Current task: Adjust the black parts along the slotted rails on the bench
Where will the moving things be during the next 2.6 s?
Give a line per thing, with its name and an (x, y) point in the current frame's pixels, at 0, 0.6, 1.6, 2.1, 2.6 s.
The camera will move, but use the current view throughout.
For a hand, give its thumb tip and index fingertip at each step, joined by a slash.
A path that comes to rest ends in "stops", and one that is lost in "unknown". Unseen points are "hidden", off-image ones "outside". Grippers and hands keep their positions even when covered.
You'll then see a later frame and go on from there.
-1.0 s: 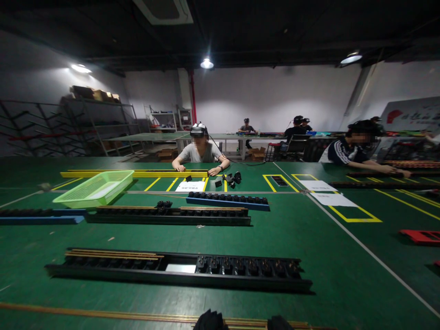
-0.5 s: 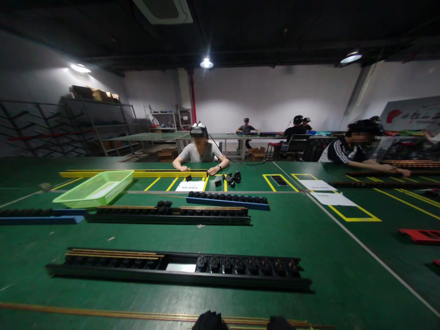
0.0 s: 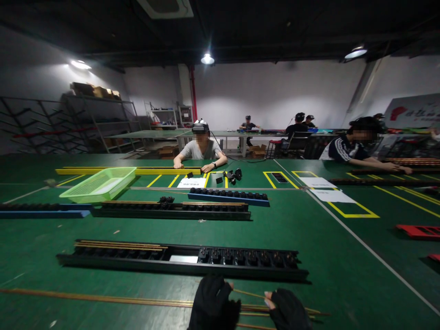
short brass rod: (252, 294) (249, 250) stops
left hand: (232, 296)/(231, 287) (229, 260)/(228, 245) (226, 256)/(230, 248) (233, 243)/(234, 245) (234, 243)/(234, 246)
right hand: (273, 296)/(266, 293) (261, 252)/(256, 251) stops

